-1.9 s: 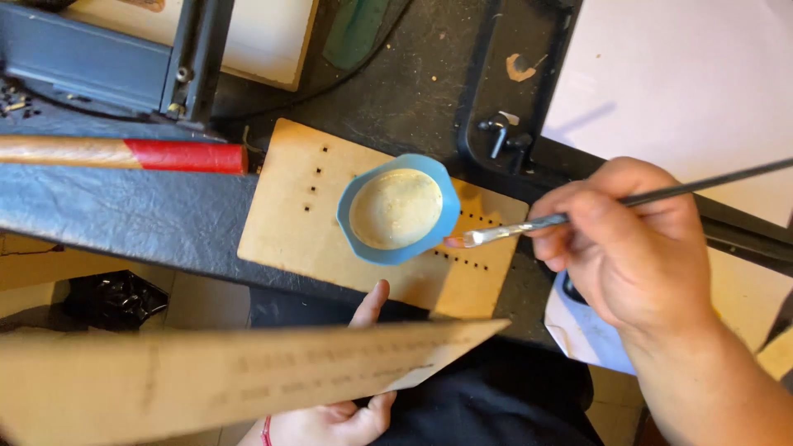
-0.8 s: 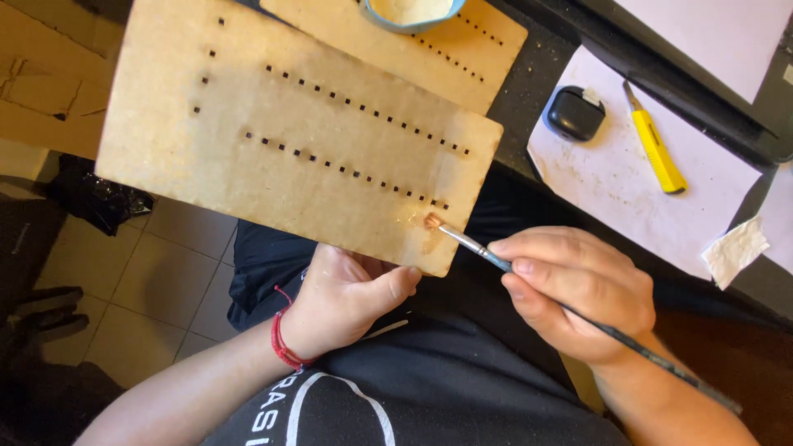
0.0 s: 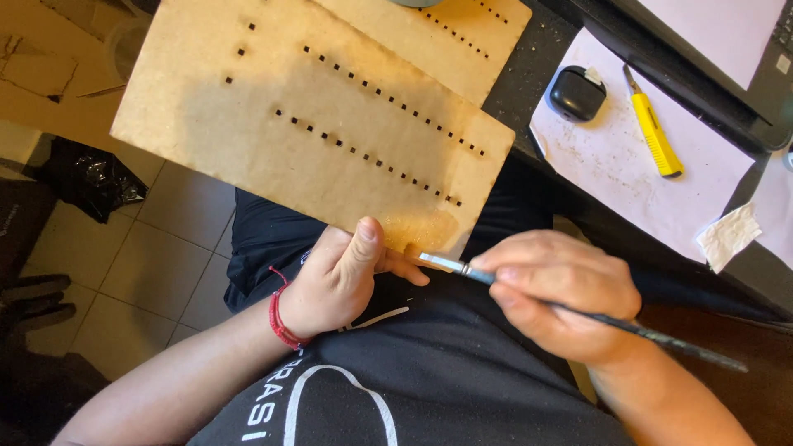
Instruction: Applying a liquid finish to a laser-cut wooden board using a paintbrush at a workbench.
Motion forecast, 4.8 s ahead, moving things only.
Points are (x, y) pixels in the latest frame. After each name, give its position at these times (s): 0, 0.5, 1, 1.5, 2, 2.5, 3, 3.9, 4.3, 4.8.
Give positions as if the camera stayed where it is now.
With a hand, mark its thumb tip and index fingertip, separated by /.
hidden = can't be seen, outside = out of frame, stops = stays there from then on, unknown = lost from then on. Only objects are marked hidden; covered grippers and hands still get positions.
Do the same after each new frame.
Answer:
laser-cut wooden board with square holes: (316, 124) (318, 129) (320, 130) (306, 127) (310, 125) (310, 127) (313, 129) (323, 129) (325, 130) (337, 127)
paintbrush with dark handle: (576, 311) (600, 321) (600, 336) (641, 314) (628, 335) (648, 334) (631, 347) (607, 365) (590, 344) (602, 329)
left hand: (368, 225)/(397, 282) (372, 236)/(418, 284) (377, 239)/(422, 289) (370, 242)/(432, 246) (373, 247)/(429, 266) (363, 245)/(421, 249) (367, 245)/(422, 284) (378, 253)/(432, 273) (379, 256)/(426, 300) (381, 252)/(424, 301)
right hand: (490, 287)/(500, 283) (512, 307)/(520, 296) (505, 309)/(519, 301) (550, 275)/(560, 274) (528, 297)/(532, 296) (547, 277)/(558, 279) (538, 296)/(551, 310) (503, 318)/(527, 314) (505, 301)/(519, 307) (515, 292)/(524, 276)

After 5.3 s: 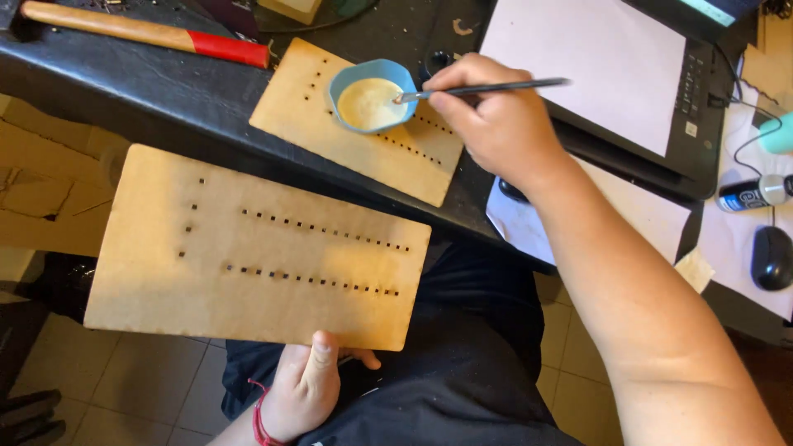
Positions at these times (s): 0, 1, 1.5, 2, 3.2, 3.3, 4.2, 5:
laser-cut wooden board with square holes: (258, 250) (242, 216) (238, 216) (231, 90) (245, 132) (233, 139) (260, 113) (280, 167)
paintbrush with dark handle: (481, 88) (457, 95) (479, 77) (468, 89) (561, 105) (580, 114) (483, 74) (541, 133)
left hand: (320, 333)/(377, 367) (314, 280)/(363, 310) (315, 280)/(360, 303) (301, 170)/(357, 200) (281, 213)/(314, 280) (275, 214)/(330, 251) (297, 192)/(349, 184) (310, 247)/(368, 235)
right hand: (435, 95)/(431, 90) (416, 95)/(428, 102) (428, 79)/(440, 85) (421, 89)/(435, 98) (545, 93)/(533, 108) (518, 98)/(510, 103) (429, 84)/(430, 102) (509, 126)/(503, 137)

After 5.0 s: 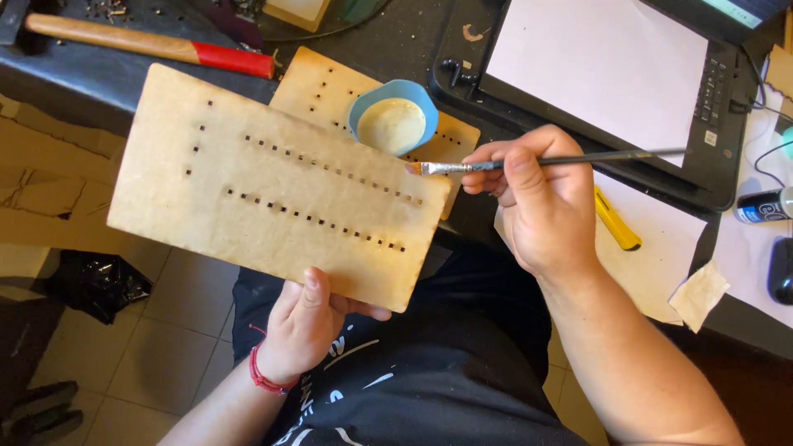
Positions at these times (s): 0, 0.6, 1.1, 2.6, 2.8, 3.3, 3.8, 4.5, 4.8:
laser-cut wooden board with square holes: (280, 188) (296, 228) (286, 243) (278, 257) (279, 257) (271, 260) (282, 256) (302, 248) (291, 252)
paintbrush with dark handle: (545, 161) (616, 358) outside outside outside outside (559, 433) outside outside
left hand: (310, 271)/(369, 253) (324, 322)/(383, 289) (319, 338)/(381, 386) (342, 361)/(419, 361) (347, 361)/(417, 353) (344, 357)/(410, 330) (353, 356)/(420, 348) (355, 356)/(412, 384) (346, 359)/(417, 354)
right hand: (511, 154)/(506, 162) (550, 326)/(560, 306) (531, 403)/(530, 379) (489, 438)/(487, 413) (479, 436)/(483, 419) (483, 403)/(478, 387) (472, 387)/(481, 368) (449, 441)/(456, 425) outside/(486, 428)

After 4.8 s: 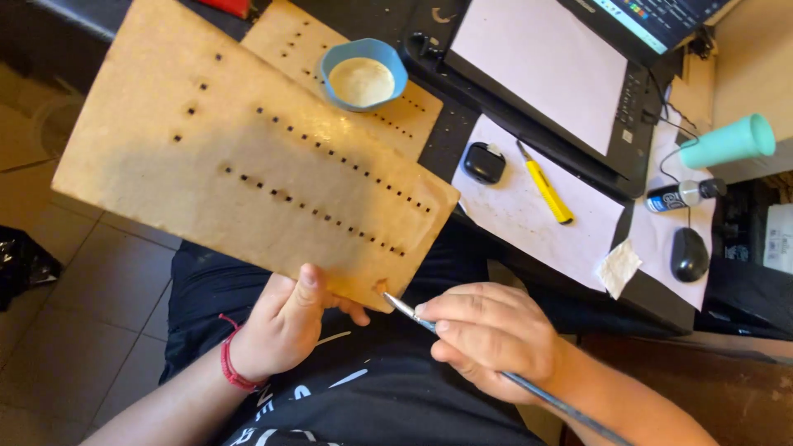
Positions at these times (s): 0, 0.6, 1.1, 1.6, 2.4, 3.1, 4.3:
laser-cut wooden board with square holes: (260, 161) (261, 166) (266, 166) (269, 167) (256, 174) (256, 176) (270, 175)
paintbrush with dark handle: (506, 372) (570, 338) (605, 302) (599, 317) (560, 345) (547, 340) (529, 314)
left hand: (310, 270)/(378, 285) (305, 281)/(368, 281) (305, 283)/(367, 288) (301, 282)/(369, 291) (309, 288)/(365, 325) (317, 291)/(377, 286) (323, 286)/(360, 333)
right hand: (438, 353)/(445, 329) (503, 310)/(497, 298) (535, 270)/(543, 259) (530, 288)/(535, 279) (497, 320)/(493, 308) (481, 309)/(486, 296) (467, 277)/(473, 266)

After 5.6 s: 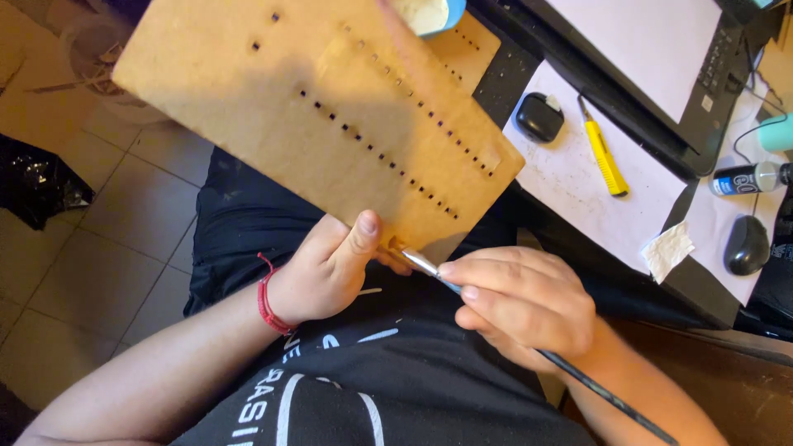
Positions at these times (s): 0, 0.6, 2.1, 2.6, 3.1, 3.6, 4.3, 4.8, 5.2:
laser-cut wooden board with square holes: (322, 102) (355, 105) (318, 108) (316, 114) (352, 121) (371, 157) (363, 141) (379, 154) (384, 157)
paintbrush with dark handle: (533, 343) (577, 334) (641, 289) (617, 283) (735, 217) (660, 230) (618, 342) (611, 334) (611, 278)
left hand: (371, 220)/(409, 271) (374, 211)/(400, 279) (339, 224)/(335, 279) (338, 226)/(327, 280) (325, 226)/(368, 243) (308, 218)/(331, 272) (300, 201)/(334, 252) (311, 201)/(327, 263) (315, 209)/(333, 275)
right hand: (460, 318)/(466, 295) (483, 339)/(477, 300) (579, 250)/(591, 236) (551, 245)/(563, 234) (661, 235)/(644, 194) (564, 233)/(567, 199) (544, 355)/(538, 317) (513, 338)/(500, 300) (505, 274)/(509, 264)

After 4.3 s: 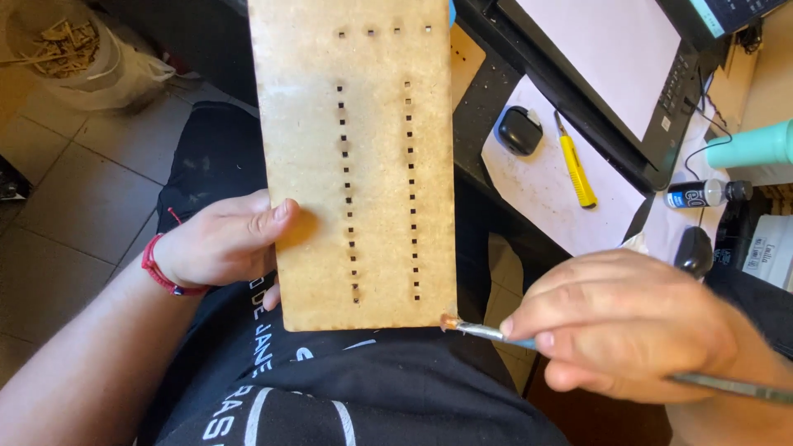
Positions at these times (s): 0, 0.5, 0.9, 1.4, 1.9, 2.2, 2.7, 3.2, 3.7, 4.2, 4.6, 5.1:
laser-cut wooden board with square holes: (359, 151) (375, 165) (380, 168) (324, 106) (277, 90) (283, 94) (275, 94) (305, 105) (324, 148) (317, 137) (308, 132) (301, 127)
paintbrush with dark handle: (619, 363) (618, 357) (614, 302) (574, 331) (575, 295) (528, 334) (559, 269) (522, 217) (507, 208) (572, 267) (551, 276) (474, 350)
left hand: (292, 212)/(325, 264) (304, 212)/(317, 275) (309, 221)/(323, 288) (310, 219)/(363, 229) (325, 225)/(350, 296) (333, 227)/(349, 293) (331, 228)/(349, 294) (362, 239)/(396, 227) (372, 344)/(394, 225) (218, 157)/(278, 107) (308, 221)/(233, 184) (314, 217)/(235, 180)
right hand: (548, 374)/(542, 337) (518, 358)/(512, 324) (509, 294)/(513, 284) (500, 296)/(506, 288) (521, 252)/(511, 246) (447, 293)/(449, 284) (486, 226)/(487, 224) (568, 186)/(519, 196) (546, 192)/(510, 202) (506, 220)/(500, 206) (498, 219)/(494, 244) (399, 335)/(393, 309)

